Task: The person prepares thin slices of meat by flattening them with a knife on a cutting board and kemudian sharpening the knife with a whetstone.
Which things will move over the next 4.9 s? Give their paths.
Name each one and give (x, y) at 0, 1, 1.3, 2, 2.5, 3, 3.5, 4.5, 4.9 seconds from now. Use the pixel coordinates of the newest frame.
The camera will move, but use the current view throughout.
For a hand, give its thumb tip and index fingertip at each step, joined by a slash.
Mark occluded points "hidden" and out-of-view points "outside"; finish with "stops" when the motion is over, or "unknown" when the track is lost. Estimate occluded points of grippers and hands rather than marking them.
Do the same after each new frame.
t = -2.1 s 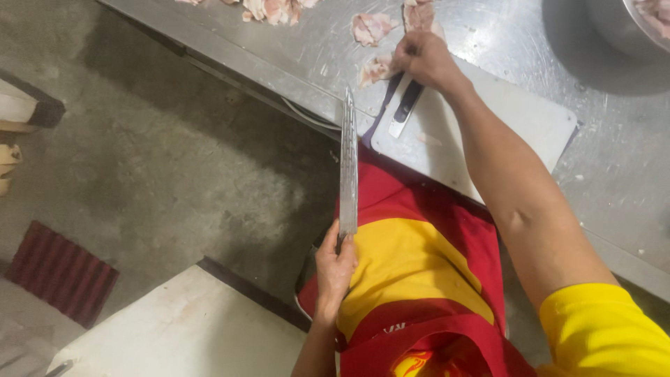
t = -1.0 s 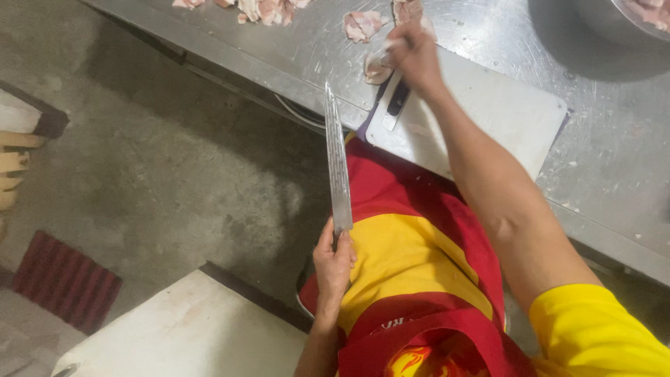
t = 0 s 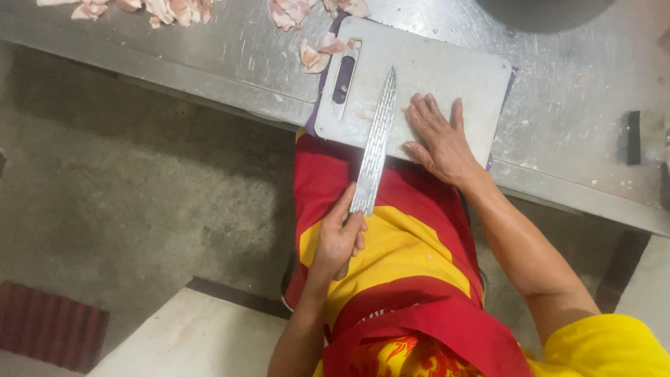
large kitchen knife with textured blade: (373, 162) (306, 149) (300, 151) (306, 154) (340, 151) (385, 151) (400, 151) (420, 109) (403, 148)
small oblong pale meat slice: (311, 55) (311, 55) (335, 44) (392, 15) (427, 116) stops
left hand: (358, 216)/(354, 186) (322, 215)/(305, 189) (316, 217)/(299, 191) (319, 217)/(302, 191) (341, 216)/(328, 187) (367, 217)/(363, 185) (378, 210)/(377, 180) (396, 175)/(396, 140) (377, 207)/(376, 175)
right hand: (407, 145)/(410, 107) (346, 89)/(339, 75) (319, 60)/(311, 49) (399, 27)/(397, 21) (445, 132)/(440, 121) (443, 130)/(441, 119) (418, 147)/(425, 113) (414, 153)/(428, 115) (414, 153)/(427, 115)

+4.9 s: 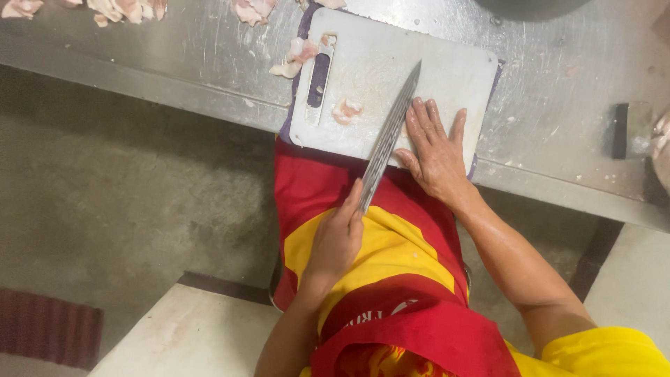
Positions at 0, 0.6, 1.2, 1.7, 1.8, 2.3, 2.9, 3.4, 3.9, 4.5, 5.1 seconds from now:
large kitchen knife with textured blade: (384, 150) (384, 154) (401, 127) (387, 181) (387, 178) (337, 167) (330, 169) (326, 165) (338, 164) (348, 158) (322, 169)
small oblong pale meat slice: (412, 113) (412, 113) (412, 113) (412, 113) (407, 124) (366, 117) hidden hidden (358, 87) (364, 86) (328, 87)
long ragged fatty meat strip: (294, 58) (294, 58) (294, 58) (294, 58) (294, 58) (294, 58) (277, 60) (293, 46) (381, 114) (393, 127) (388, 129)
left hand: (358, 213)/(356, 178) (361, 215)/(361, 183) (383, 188)/(381, 156) (358, 242)/(360, 207) (352, 249)/(358, 214) (313, 248)/(315, 217) (308, 244)/(308, 211) (313, 239)/(307, 208) (324, 239)/(314, 207) (339, 230)/(332, 198) (310, 246)/(304, 217)
right hand: (397, 151)/(411, 110) (393, 154)/(412, 110) (392, 150)/(415, 105) (409, 131)/(429, 101) (420, 126)/(432, 104) (385, 134)/(382, 112) (316, 41)/(306, 24) (328, 37)/(322, 33) (427, 117)/(414, 108) (419, 156)/(415, 143) (407, 158)/(406, 128)

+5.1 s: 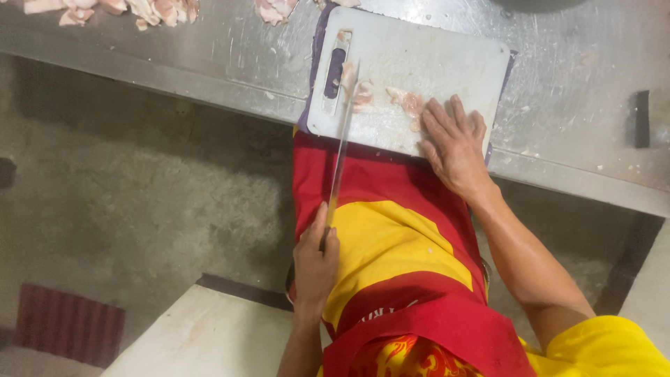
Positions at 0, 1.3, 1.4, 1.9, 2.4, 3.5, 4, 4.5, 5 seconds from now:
large kitchen knife with textured blade: (341, 155) (405, 131) (398, 145) (396, 156) (412, 133) (426, 130) (415, 164) (390, 180) (364, 160)
small oblong pale meat slice: (348, 75) (437, 49) (433, 62) (429, 76) (443, 48) (455, 64) stops
long ragged fatty meat strip: (408, 104) (420, 102) (420, 102) (420, 102) (420, 102) (420, 102) (420, 102) (420, 102) (427, 121)
left hand: (329, 230)/(323, 202) (382, 189)/(380, 158) (377, 200)/(375, 170) (370, 212)/(372, 181) (389, 185)/(389, 155) (406, 172)/(406, 140) (383, 211)/(388, 180) (349, 250)/(353, 218) (343, 235)/(338, 200)
right hand: (426, 145)/(425, 114) (411, 160)/(423, 117) (411, 159)/(424, 117) (411, 161)/(425, 117) (412, 159)/(430, 115) (421, 82)/(459, 47) (442, 65)/(473, 44) unknown

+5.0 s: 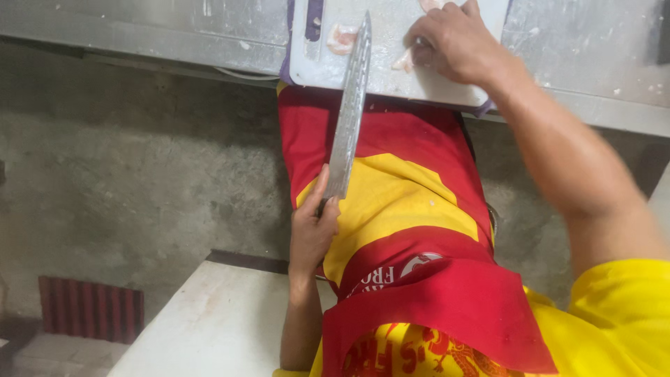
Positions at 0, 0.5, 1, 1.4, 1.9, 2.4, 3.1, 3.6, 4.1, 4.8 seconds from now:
large kitchen knife with textured blade: (350, 120) (342, 111) (343, 84) (378, 87) (387, 73) (393, 59) (402, 58) (389, 110) (374, 134) (327, 105)
long ragged fatty meat strip: (407, 60) (418, 62) (400, 4) (375, 7) (375, 7) (375, 7) (375, 7) (375, 7) (375, 7) hidden
left hand: (334, 203)/(326, 166) (333, 198)/(323, 160) (339, 171)/(324, 135) (358, 166)/(350, 128) (371, 146)/(363, 111) (378, 133)/(372, 98) (387, 124)/(382, 88) (369, 178)/(364, 142) (348, 208)/(346, 171) (333, 180)/(318, 149)
right hand: (416, 51)/(411, 46) (432, 66)/(434, 50) (428, 40)/(411, 26) (429, 64)/(419, 30) (412, 78)/(417, 31) (406, 82)/(414, 29) (405, 83)/(417, 23) (402, 71)/(419, 17) (473, 1)/outside outside

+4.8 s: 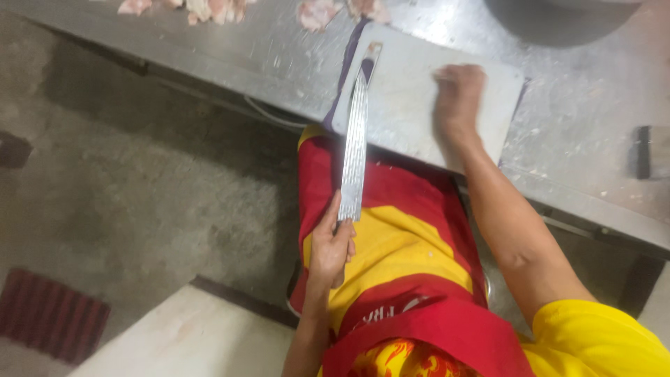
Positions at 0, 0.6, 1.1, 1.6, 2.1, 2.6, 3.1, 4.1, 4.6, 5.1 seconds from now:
large kitchen knife with textured blade: (354, 157) (366, 155) (366, 147) (360, 149) (361, 150) (373, 150) (395, 149) (393, 156) (403, 136) (413, 131)
triangular pink meat piece with white fat: (366, 8) (366, 8) outside (406, 12) (401, 114) stops
left hand: (348, 222)/(339, 193) (359, 214)/(349, 185) (359, 215)/(351, 187) (355, 213)/(347, 184) (355, 220)/(345, 189) (359, 217)/(355, 184) (376, 213)/(372, 180) (375, 215)/(372, 184) (385, 196)/(383, 166) (394, 185)/(393, 155)
right hand: (444, 78)/(447, 75) outside (377, 11)/(374, 0) (436, 8)/outside (444, 132)/(416, 123) (443, 141)/(427, 129) (420, 146)/(426, 106) (413, 149)/(426, 106) (414, 148)/(425, 106) (414, 143)/(429, 102)

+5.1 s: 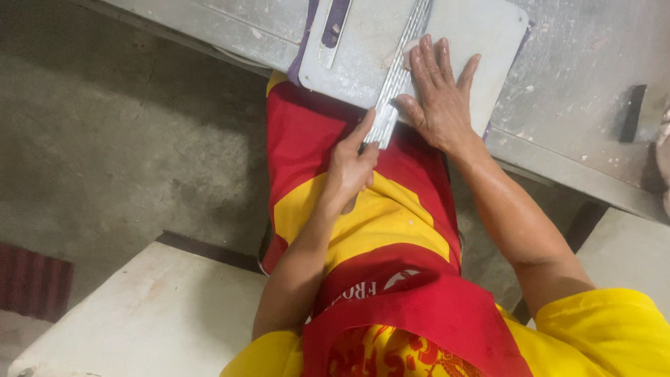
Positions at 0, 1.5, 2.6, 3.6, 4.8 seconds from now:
large kitchen knife with textured blade: (397, 82) (347, 121) (342, 112) (344, 110) (385, 75)
left hand: (374, 145)/(373, 110) (325, 187)/(321, 154) (328, 184)/(322, 150) (329, 184)/(324, 149) (367, 151)/(359, 115)
right hand: (398, 96)/(416, 47) outside outside outside (398, 86)/(411, 34)

